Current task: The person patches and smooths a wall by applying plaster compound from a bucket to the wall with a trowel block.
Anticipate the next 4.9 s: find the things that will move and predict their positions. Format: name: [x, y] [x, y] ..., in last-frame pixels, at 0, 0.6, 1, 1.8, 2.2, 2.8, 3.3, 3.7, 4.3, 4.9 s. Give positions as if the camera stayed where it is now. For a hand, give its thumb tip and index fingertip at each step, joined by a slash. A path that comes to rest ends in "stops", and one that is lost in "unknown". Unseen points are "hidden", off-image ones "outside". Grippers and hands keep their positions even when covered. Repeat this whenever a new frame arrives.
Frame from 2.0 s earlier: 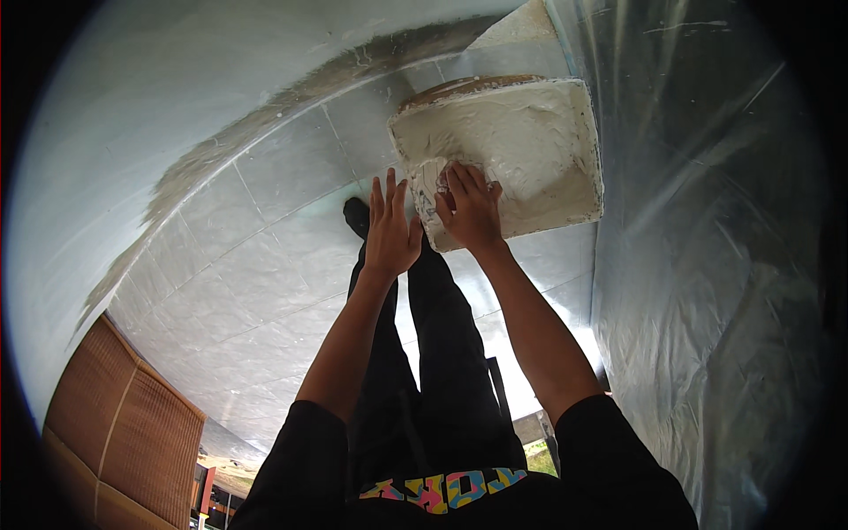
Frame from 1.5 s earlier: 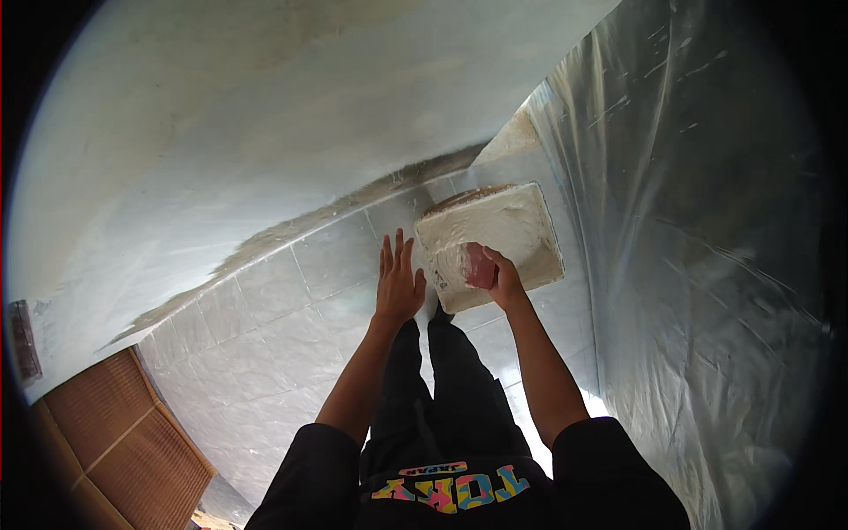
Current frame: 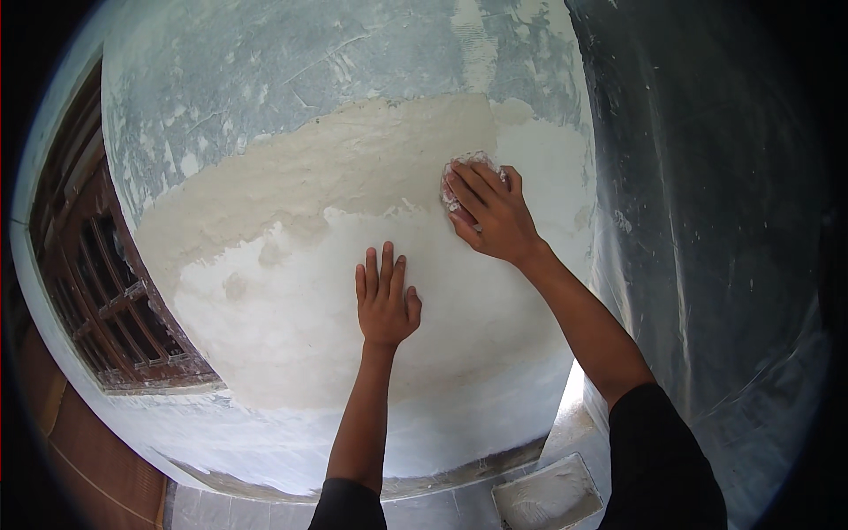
red plaster-coated trowel block: [470, 187] [471, 216] [466, 202] [481, 183] [474, 226] [465, 190] [475, 188] [474, 275] [459, 194] [476, 159]
right hand: [456, 218]/[452, 181] [453, 239]/[455, 204] [448, 228]/[454, 193] [459, 212]/[467, 175] [452, 245]/[459, 207] [444, 223]/[454, 187] [456, 226]/[463, 188] [458, 293]/[461, 259] [437, 232]/[442, 194] [456, 193]/[462, 157]

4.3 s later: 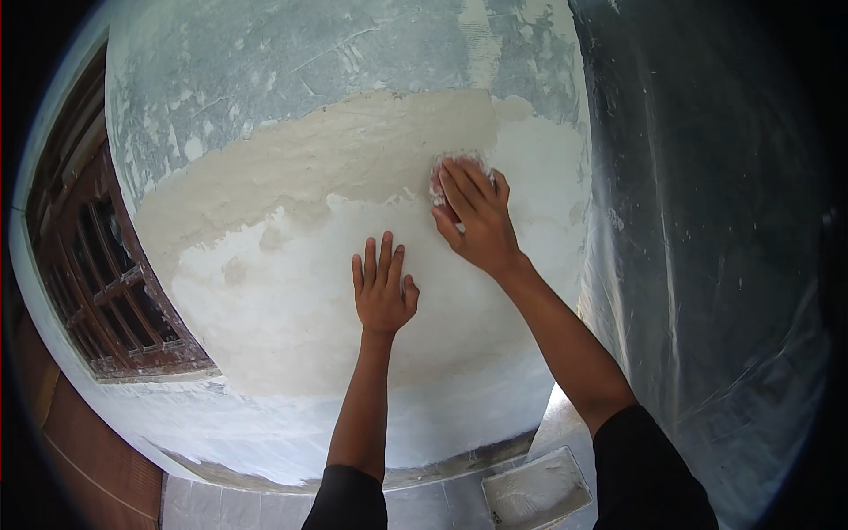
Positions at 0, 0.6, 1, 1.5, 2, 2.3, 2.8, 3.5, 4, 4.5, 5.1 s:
red plaster-coated trowel block: [457, 185] [475, 153] [465, 176] [467, 215] [477, 254] [447, 134] [419, 149] [526, 462] [528, 512] stops
right hand: [435, 222]/[441, 185] [454, 185]/[461, 150] [449, 204]/[454, 168] [449, 234]/[455, 199] [459, 271]/[463, 239] [424, 166]/[431, 131] [401, 185]/[403, 146] [514, 470]/[520, 456] [515, 521]/[524, 508] [508, 515]/[518, 504] [528, 498]/[522, 507]

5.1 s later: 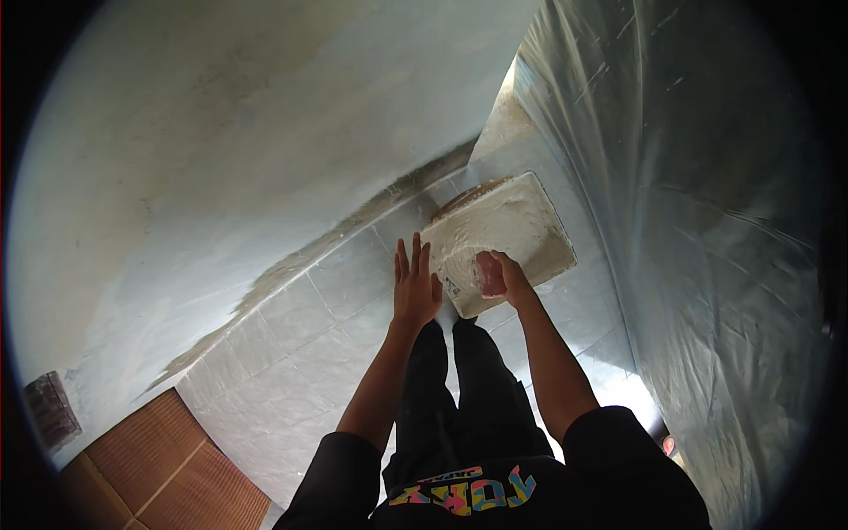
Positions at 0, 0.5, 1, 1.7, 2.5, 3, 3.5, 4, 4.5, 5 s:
red plaster-coated trowel block: [488, 273] [446, 198] hidden hidden hidden hidden hidden hidden hidden hidden
left hand: [431, 277]/[425, 244] [349, 204]/[321, 154] unknown
right hand: [489, 252]/[482, 262] [498, 160]/[443, 154] unknown

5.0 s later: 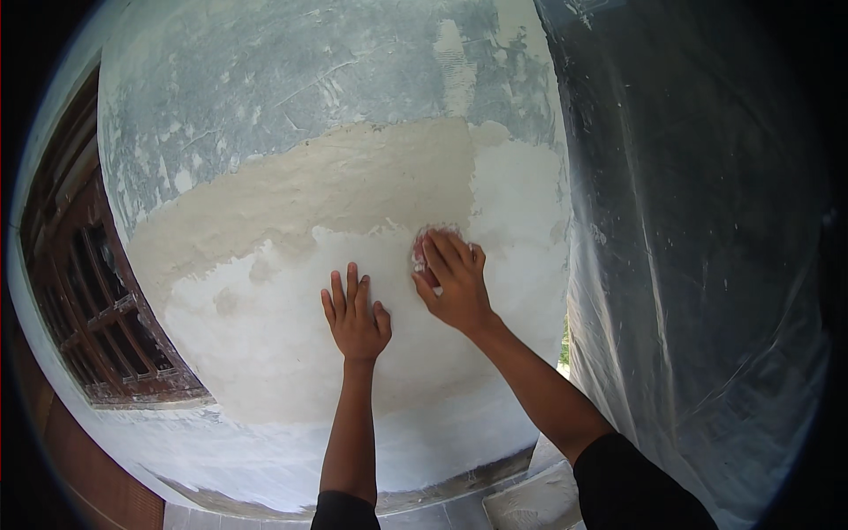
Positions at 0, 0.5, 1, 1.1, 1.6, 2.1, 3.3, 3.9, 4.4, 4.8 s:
red plaster-coated trowel block: [436, 257] [430, 276] [459, 201] [464, 267] [456, 179] [449, 143] [410, 152] [430, 167] [466, 375] [513, 437]
right hand: [419, 278]/[428, 245] [412, 295]/[418, 265] [446, 225]/[454, 187] [453, 285]/[456, 250] [443, 202]/[452, 165] [427, 173]/[439, 136] [393, 187]/[393, 154] [414, 200]/[415, 167] [459, 399]/[455, 378] [510, 435]/[507, 432]

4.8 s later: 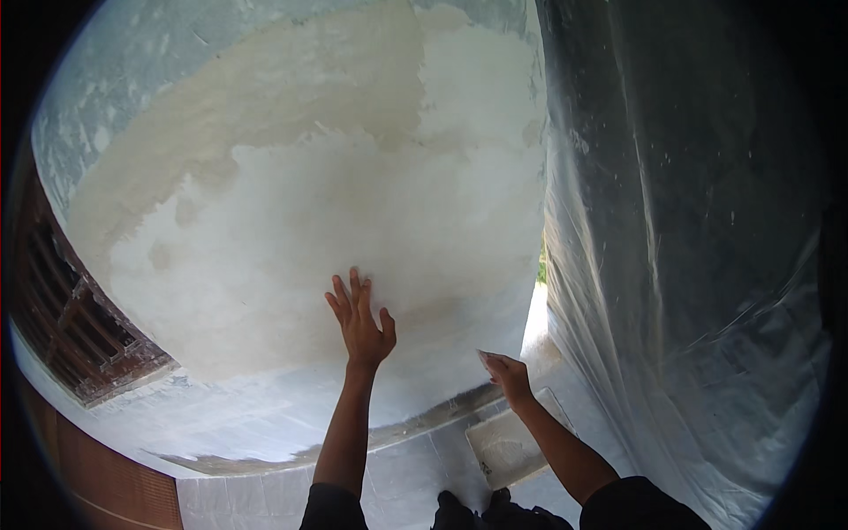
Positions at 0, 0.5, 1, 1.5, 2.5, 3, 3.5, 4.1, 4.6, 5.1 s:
red plaster-coated trowel block: [489, 363] [526, 458] [533, 479] [537, 483] [548, 494] [547, 484] [517, 458] [518, 459] [511, 454] [505, 455]
left hand: [381, 312]/[366, 282] [489, 478]/[479, 457] [517, 490]/[506, 468] [515, 488]/[504, 470] [513, 489]/[500, 469] [512, 489]/[501, 468] [492, 482]/[487, 467] [464, 465]/[457, 449] stops
right hand: [485, 361]/[482, 357] [533, 444]/[527, 446] [523, 491]/[524, 477] [528, 495]/[529, 483] [539, 507]/[540, 492] [537, 499]/[539, 483] [509, 462]/[517, 452] [508, 459]/[515, 455] [501, 455]/[509, 449] [496, 457]/[504, 451]

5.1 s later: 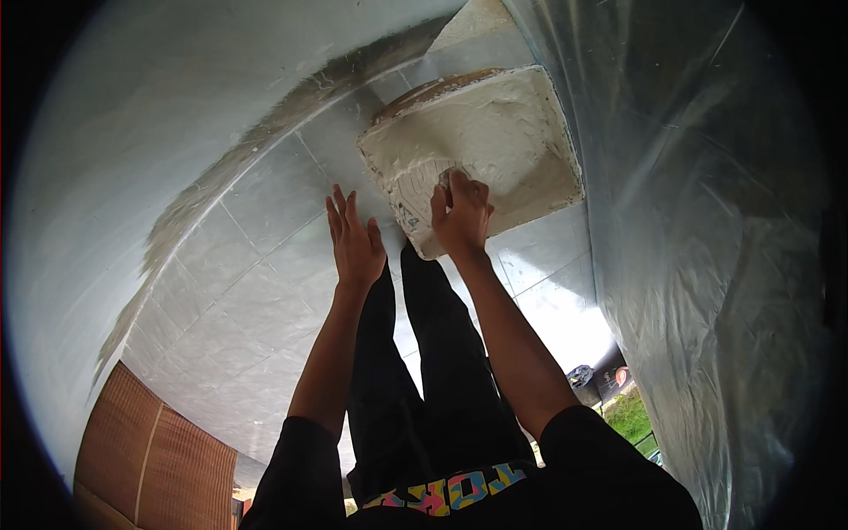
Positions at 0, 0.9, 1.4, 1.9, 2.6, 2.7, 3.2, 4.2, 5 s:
red plaster-coated trowel block: [449, 189] [417, 225] [596, 97] hidden hidden hidden hidden hidden hidden
left hand: [372, 218]/[353, 191] [364, 222]/[342, 192] [419, 122]/[380, 23] unknown
right hand: [433, 194]/[444, 180] [435, 198]/[423, 199] [673, 98]/[600, 34] unknown

